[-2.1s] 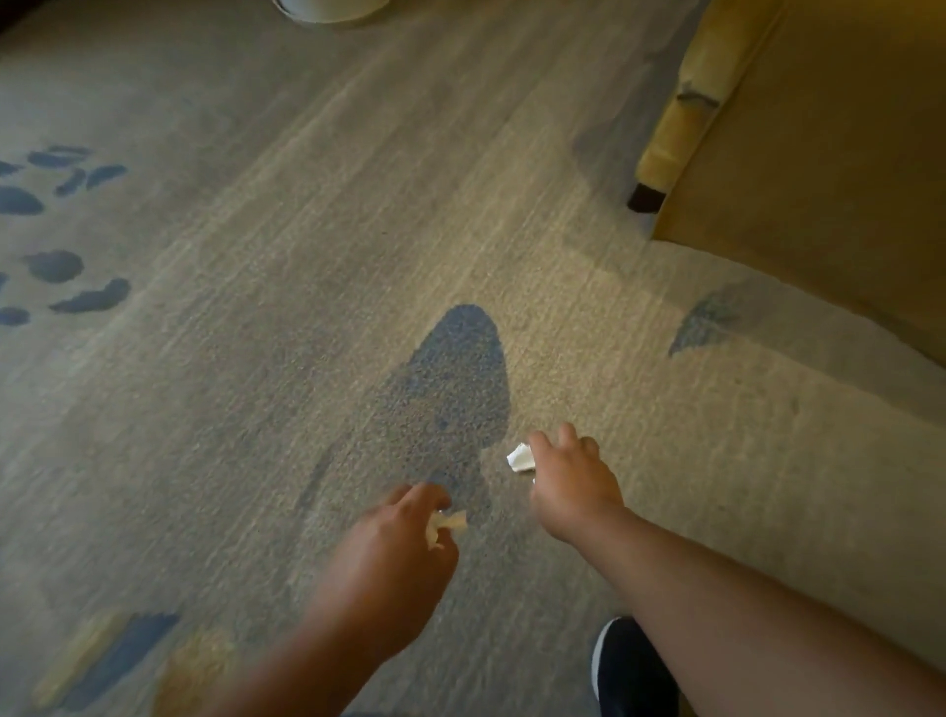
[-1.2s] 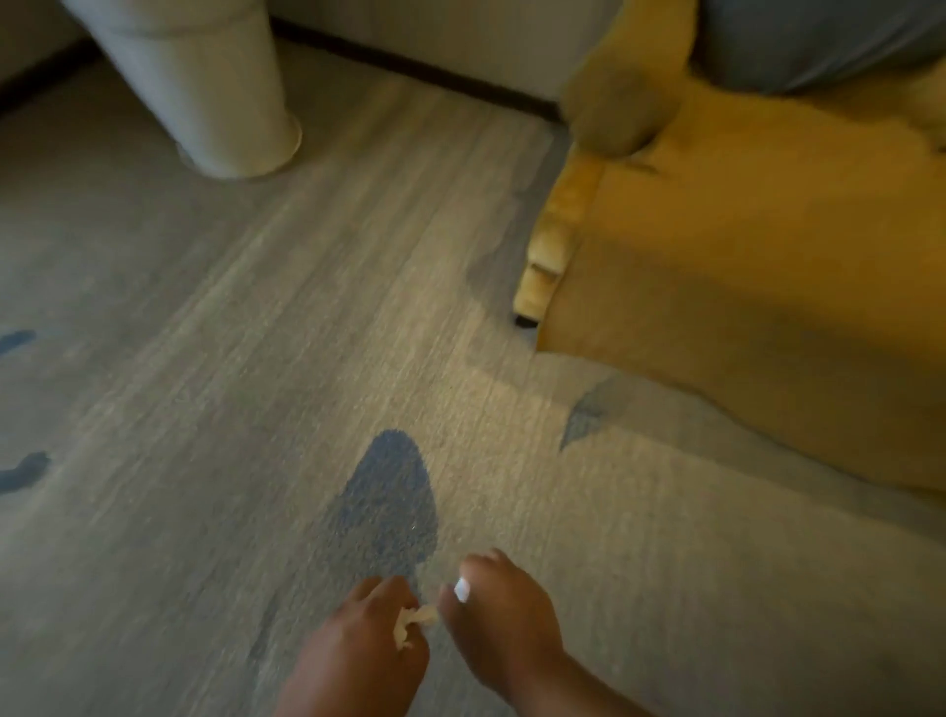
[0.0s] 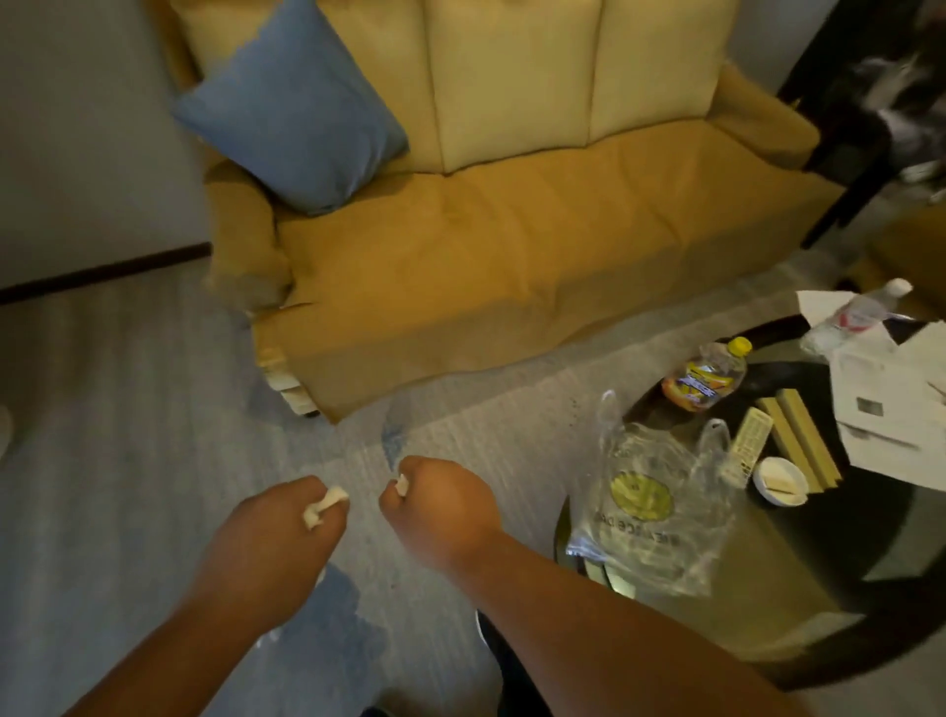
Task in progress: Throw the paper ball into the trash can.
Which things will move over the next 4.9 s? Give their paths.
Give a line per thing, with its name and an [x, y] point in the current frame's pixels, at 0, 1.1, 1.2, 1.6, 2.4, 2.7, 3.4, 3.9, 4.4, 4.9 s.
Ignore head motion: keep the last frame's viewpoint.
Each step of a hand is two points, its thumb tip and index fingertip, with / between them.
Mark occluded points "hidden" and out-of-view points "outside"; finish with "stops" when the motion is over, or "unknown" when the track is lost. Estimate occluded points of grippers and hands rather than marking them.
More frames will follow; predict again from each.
crumpled white paper ball: [324, 506] hidden hidden hidden hidden hidden hidden hidden outside outside
crumpled white paper ball: [402, 483] hidden hidden hidden hidden hidden hidden hidden hidden outside

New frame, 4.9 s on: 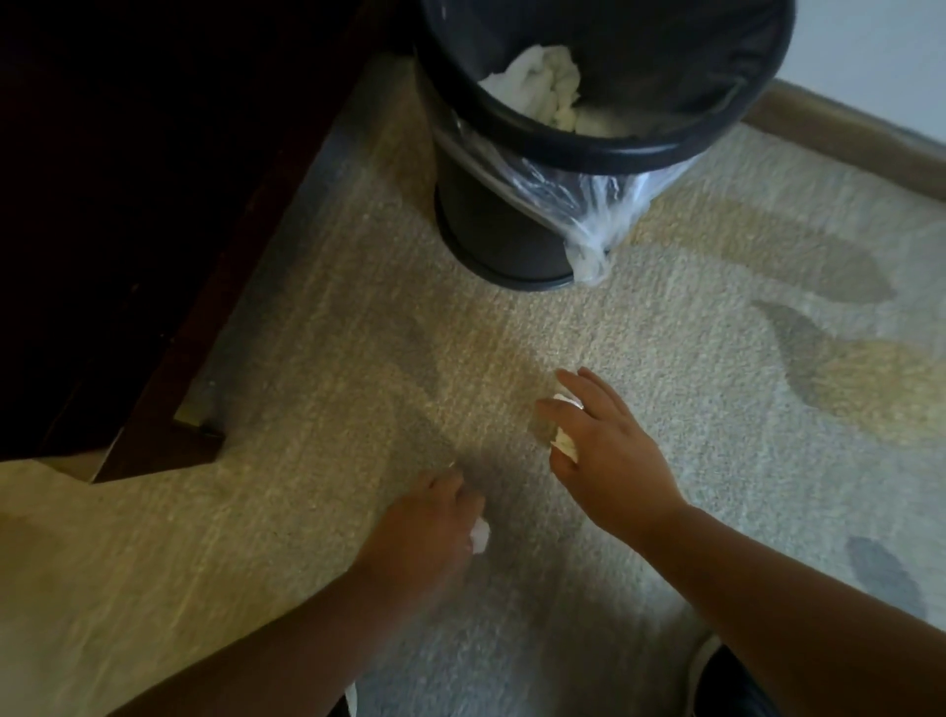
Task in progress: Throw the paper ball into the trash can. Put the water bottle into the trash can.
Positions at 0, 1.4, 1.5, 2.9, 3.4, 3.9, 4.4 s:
crumpled white paper ball: [479, 535] outside outside hidden hidden hidden hidden
crumpled white paper ball: [565, 444] outside outside hidden hidden hidden hidden
crumpled white paper ball: [566, 402] outside outside hidden hidden hidden hidden
left hand: [463, 549]/[464, 534] outside outside outside unknown
right hand: [551, 448]/[536, 404] outside outside outside unknown

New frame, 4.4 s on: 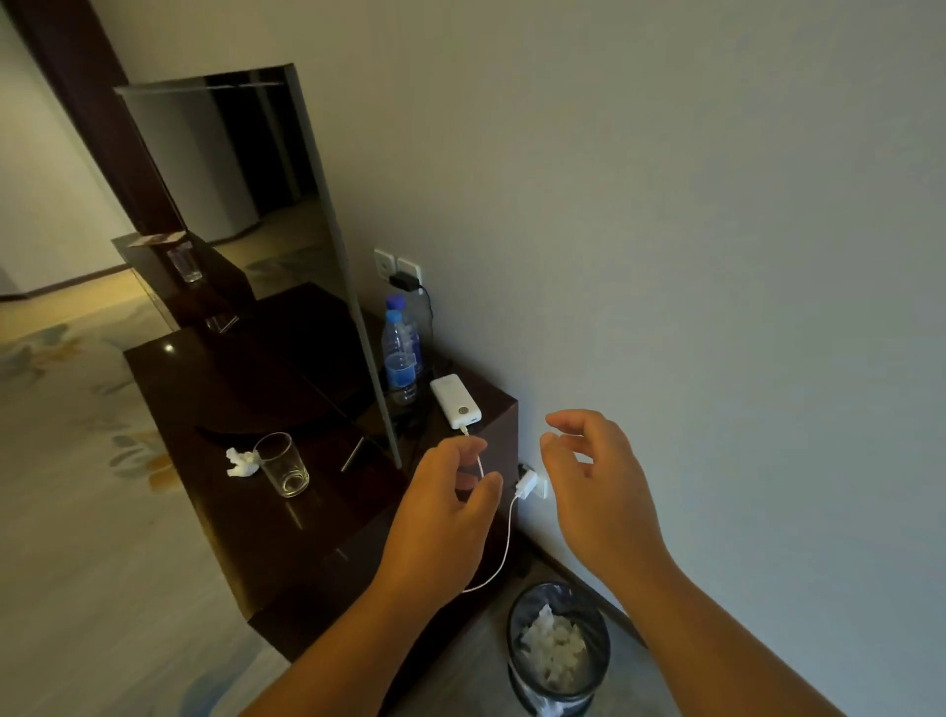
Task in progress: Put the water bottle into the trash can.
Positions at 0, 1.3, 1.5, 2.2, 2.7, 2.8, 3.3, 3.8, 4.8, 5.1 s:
water bottle with light blue cap: [399, 359] [399, 359] [399, 359] [394, 356] [398, 333] [403, 334] [417, 340] [410, 339] [497, 404] [518, 488]
water bottle with dark blue cap: [406, 331] [406, 331] [406, 331] [406, 331] [406, 331] [406, 331] [403, 347] [430, 320] [558, 398] [598, 507]
left hand: [495, 467]/[487, 432] [455, 315]/[438, 299] [433, 306]/[410, 288] [405, 319]/[386, 324] [413, 279]/[392, 267] [427, 271]/[398, 264] [410, 265]/[401, 246] [447, 268]/[426, 241] [522, 342]/[507, 325] [540, 441]/[529, 419]
right hand: [546, 435]/[548, 418] [501, 293]/[499, 281] [496, 289]/[496, 277] [453, 284]/[452, 274] [418, 297]/[425, 291] [408, 304]/[419, 296] [383, 321]/[396, 308] [421, 278]/[426, 269] [549, 340]/[562, 334] [579, 448]/[585, 451]

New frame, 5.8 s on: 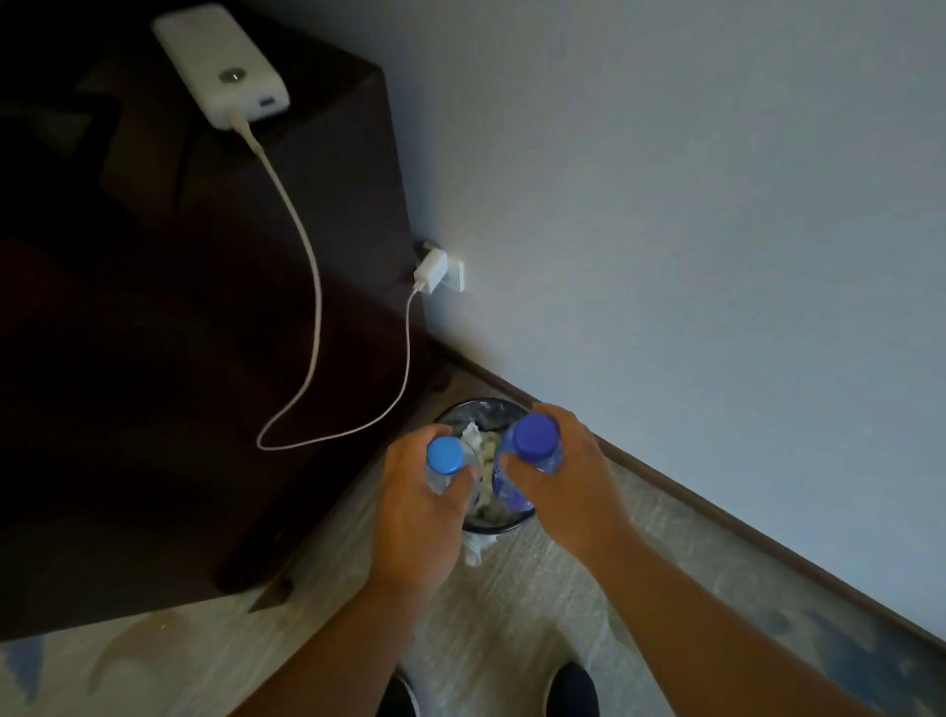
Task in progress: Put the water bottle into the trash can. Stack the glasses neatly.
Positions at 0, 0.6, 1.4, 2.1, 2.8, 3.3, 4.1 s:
water bottle with light blue cap: [449, 467] [467, 441] stops
water bottle with dark blue cap: [525, 461] [486, 491] stops
left hand: [477, 463]/[454, 424] [461, 460]/[421, 385] unknown
right hand: [502, 455]/[521, 411] [575, 395]/[600, 315] unknown

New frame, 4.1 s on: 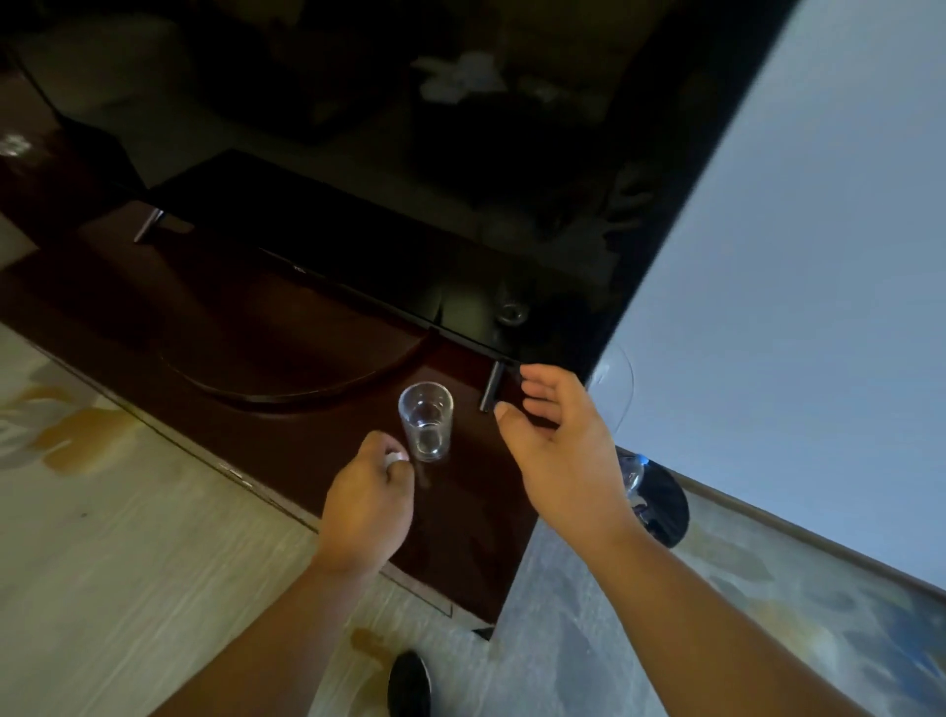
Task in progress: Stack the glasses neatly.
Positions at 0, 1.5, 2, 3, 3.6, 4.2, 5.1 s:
clear drinking glass: [427, 421] [427, 421] [427, 421] [427, 421] [410, 399] [47, 509] outside
left hand: [400, 454]/[414, 458] [828, 421]/[781, 407] [806, 477]/[751, 448] [482, 425]/[402, 363] [446, 402]/[369, 332] [57, 494]/outside outside
right hand: [499, 402]/[520, 357] outside outside [541, 402]/[556, 355] [509, 374]/[520, 323] [213, 384]/[193, 323] outside

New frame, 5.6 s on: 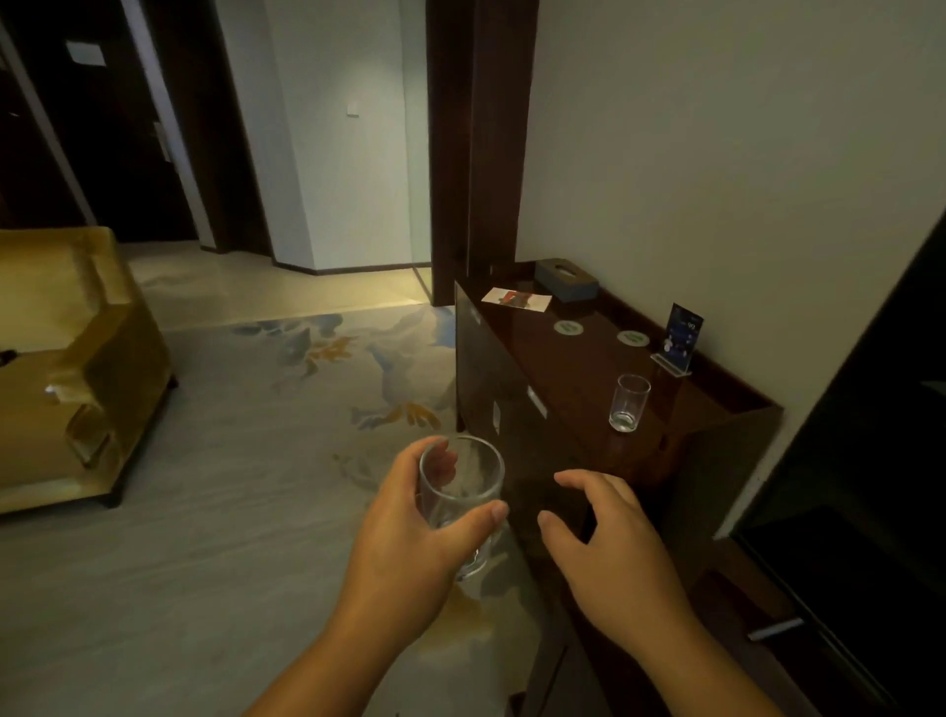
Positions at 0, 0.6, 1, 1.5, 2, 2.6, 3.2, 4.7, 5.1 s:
clear drinking glass: [461, 503] [505, 322] [550, 299] [577, 295] [597, 310] [576, 275] [591, 289] [575, 307] [574, 306]
clear drinking glass: [628, 404] [628, 404] [628, 404] [631, 396] [638, 423] [627, 325] [644, 317] [630, 296] [630, 296]
left hand: [506, 511]/[465, 448] [520, 317]/[509, 283] [562, 290]/[556, 262] [582, 287]/[589, 267] [604, 304]/[609, 282] [589, 269]/[588, 251] [595, 283]/[601, 268] [578, 303]/[583, 289] [570, 293]/[568, 308]
right hand: [541, 504]/[550, 464] [541, 336]/[560, 319] [585, 325]/[603, 312] [603, 351]/[641, 345] [612, 386]/[655, 380] [608, 304]/[641, 295] [630, 302]/[658, 295] [605, 291]/[619, 285] [594, 297]/[590, 309]

